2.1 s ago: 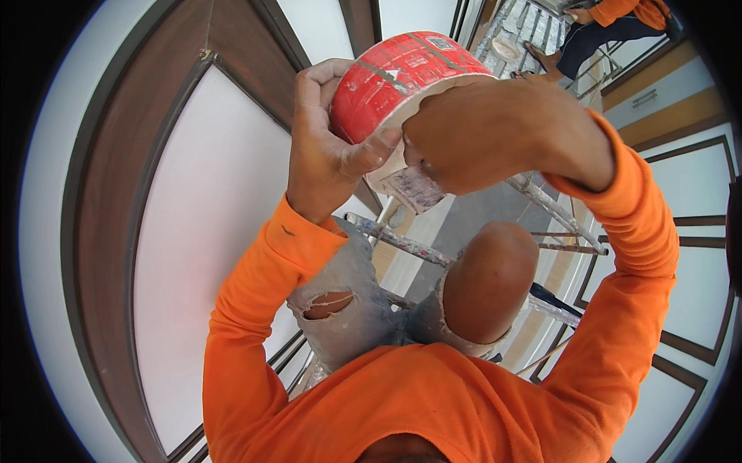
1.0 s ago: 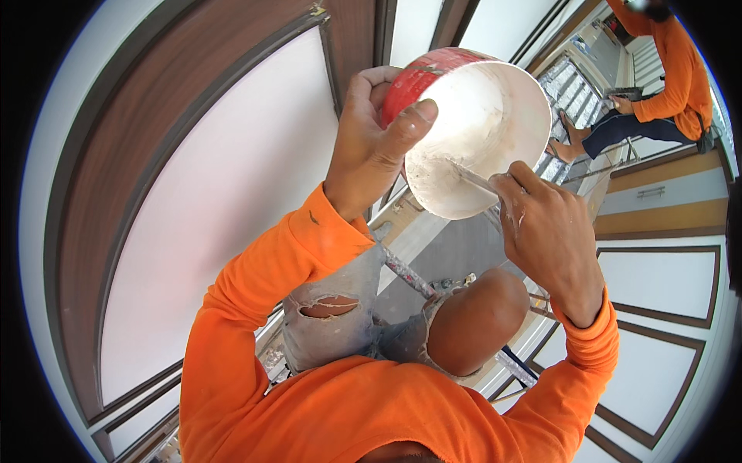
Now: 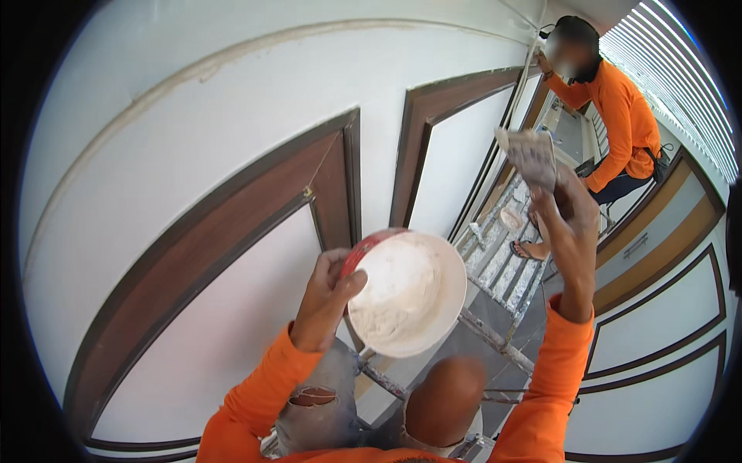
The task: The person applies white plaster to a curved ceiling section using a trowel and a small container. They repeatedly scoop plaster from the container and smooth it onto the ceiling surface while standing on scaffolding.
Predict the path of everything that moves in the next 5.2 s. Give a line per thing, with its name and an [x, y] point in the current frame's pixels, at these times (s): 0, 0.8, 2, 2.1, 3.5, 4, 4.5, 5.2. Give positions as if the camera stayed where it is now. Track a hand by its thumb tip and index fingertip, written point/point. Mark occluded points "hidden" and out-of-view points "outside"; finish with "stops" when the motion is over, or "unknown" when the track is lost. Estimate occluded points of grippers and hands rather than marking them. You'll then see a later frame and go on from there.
red and white plaster container: [405, 292] [368, 312] [367, 315] [366, 314] [371, 323] [372, 323] [371, 324] [376, 327]
metal putty knife: [541, 185] [476, 33] [454, 49] [451, 50] [465, 30] [473, 23] [452, 26] [473, 29]
left hand: [362, 269]/[356, 254] [326, 296]/[322, 279] [327, 305]/[321, 281] [327, 305]/[322, 281] [338, 321]/[337, 289] [340, 317]/[337, 287] [340, 320]/[337, 288] [343, 322]/[341, 289]
right hand: [536, 193]/[533, 175] [480, 47]/[465, 28] [455, 56]/[444, 36] [452, 58]/[441, 37] [479, 47]/[458, 27] [501, 35]/[473, 20] [470, 42]/[448, 25] [496, 42]/[468, 25]

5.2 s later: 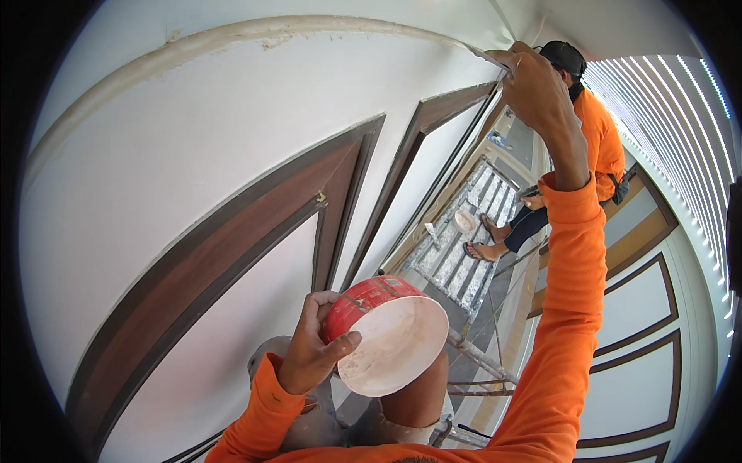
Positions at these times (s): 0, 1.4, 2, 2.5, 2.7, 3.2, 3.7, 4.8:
red and white plaster container: [386, 336] [387, 340] [389, 338] [388, 337] [388, 337] [384, 336] [389, 336] [423, 240]
metal putty knife: [496, 59] [491, 52] [474, 45] [494, 62] [491, 56] [483, 58] [494, 57] [504, 244]
left hand: [359, 334]/[341, 299] [360, 341]/[343, 302] [362, 338]/[343, 300] [360, 336]/[340, 299] [359, 336]/[340, 300] [356, 339]/[340, 301] [363, 337]/[345, 301] [399, 243]/[354, 184]
right hand: [515, 76]/[492, 53] [517, 67]/[493, 45] [501, 62]/[471, 42] [513, 78]/[491, 60] [506, 75]/[489, 56] [486, 79]/[478, 55] [517, 66]/[498, 47] [513, 250]/[505, 235]

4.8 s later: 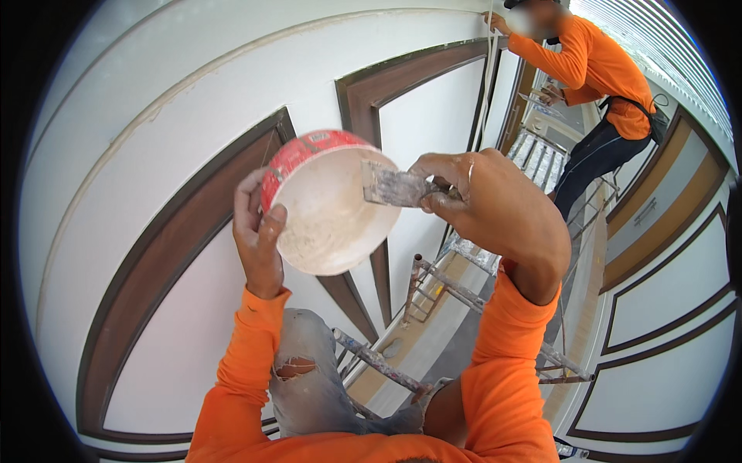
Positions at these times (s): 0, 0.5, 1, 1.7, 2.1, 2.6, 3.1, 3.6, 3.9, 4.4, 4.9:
red and white plaster container: [332, 201] [323, 140] [337, 137] [319, 136] [360, 243] [364, 283] [340, 281] [348, 277] [350, 278] [340, 274] [328, 272]
metal putty knife: [422, 190] [403, 168] [366, 174] [404, 188] [473, 104] [431, 23] [424, 17] [418, 29] [423, 17] [427, 15] [418, 9]
left hand: [279, 204]/[267, 169] [250, 148]/[225, 113] [287, 133]/[244, 103] [264, 137]/[232, 121] [326, 234]/[310, 205] [347, 277]/[333, 250] [321, 281]/[314, 254] [330, 277]/[320, 249] [331, 278]/[322, 249] [325, 278]/[319, 249] [318, 281]/[310, 247]
right hand: [436, 194]/[422, 179] [411, 173]/[407, 159] [386, 176]/[377, 168] [404, 187]/[396, 183] [470, 105]/[464, 96] [437, 33]/[423, 19] [434, 23]/[424, 12] [422, 41]/[407, 25] [434, 25]/[423, 13] [442, 19]/[438, 10] [432, 9]/[436, 2]

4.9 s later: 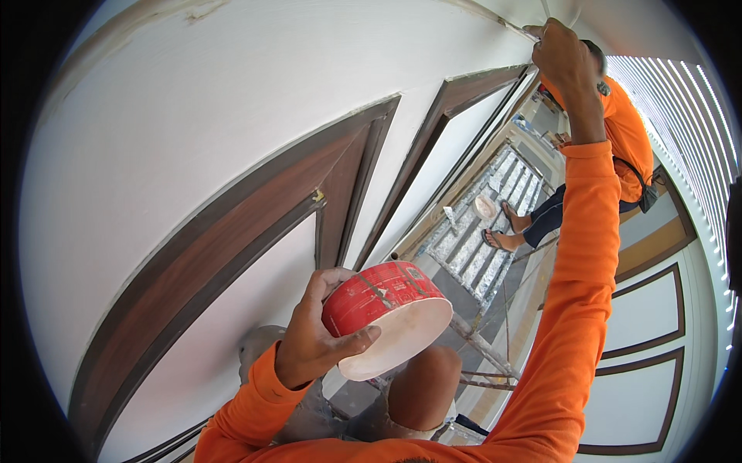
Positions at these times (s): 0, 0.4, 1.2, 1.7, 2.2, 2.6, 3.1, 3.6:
right hand: [546, 43]/[548, 37] [540, 48]/[529, 30] [545, 49]/[541, 35] [532, 46]/[528, 37] [542, 54]/[536, 38] [535, 48]/[525, 26] [544, 36]/[537, 29] [531, 55]/[522, 35]

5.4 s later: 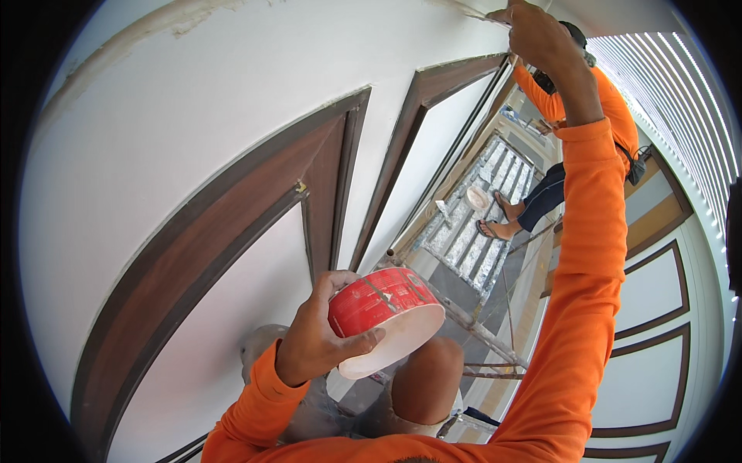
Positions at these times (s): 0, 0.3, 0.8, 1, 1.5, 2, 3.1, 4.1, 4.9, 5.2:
red and white plaster container: [386, 321] [389, 321] [387, 321] [385, 320] [383, 318] [379, 318] [380, 309] [352, 366] [442, 257] [453, 267]
metal putty knife: [493, 17] [497, 23] [494, 21] [495, 20] [490, 21] [476, 19] [480, 183] [468, 284] [502, 391] [493, 342]
left hand: [384, 336]/[356, 282] [384, 335]/[358, 281] [383, 339]/[359, 283] [384, 340]/[359, 281] [379, 340]/[357, 279] [379, 338]/[357, 278] [368, 298]/[343, 273] [325, 358]/[306, 355] [433, 254]/[396, 249] [437, 256]/[405, 259]
right hand: [522, 30]/[501, 16] [508, 39]/[503, 30] [509, 26]/[512, 18] [509, 17]/[510, 12] [504, 10]/[501, 7] [495, 10]/[494, 6] [483, 183]/[465, 190] [470, 282]/[453, 276] [499, 409]/[491, 374] [504, 347]/[484, 343]

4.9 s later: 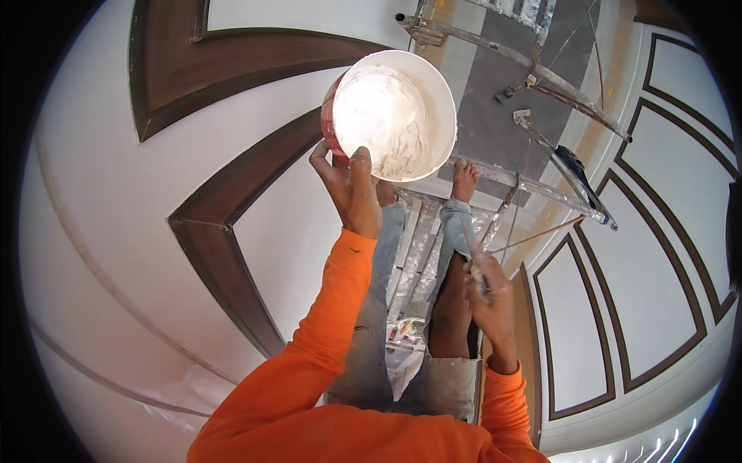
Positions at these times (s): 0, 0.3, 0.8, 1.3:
red and white plaster container: [390, 116] [404, 130] [372, 228] [402, 264]
metal putty knife: [477, 262] [464, 217] [493, 150] hidden
left hand: [361, 148]/[336, 136] [359, 161]/[346, 147] [347, 247]/[334, 237] [390, 283]/[370, 272]
right hand: [467, 280]/[470, 241] [472, 228]/[456, 215] [498, 165]/[478, 148] unknown

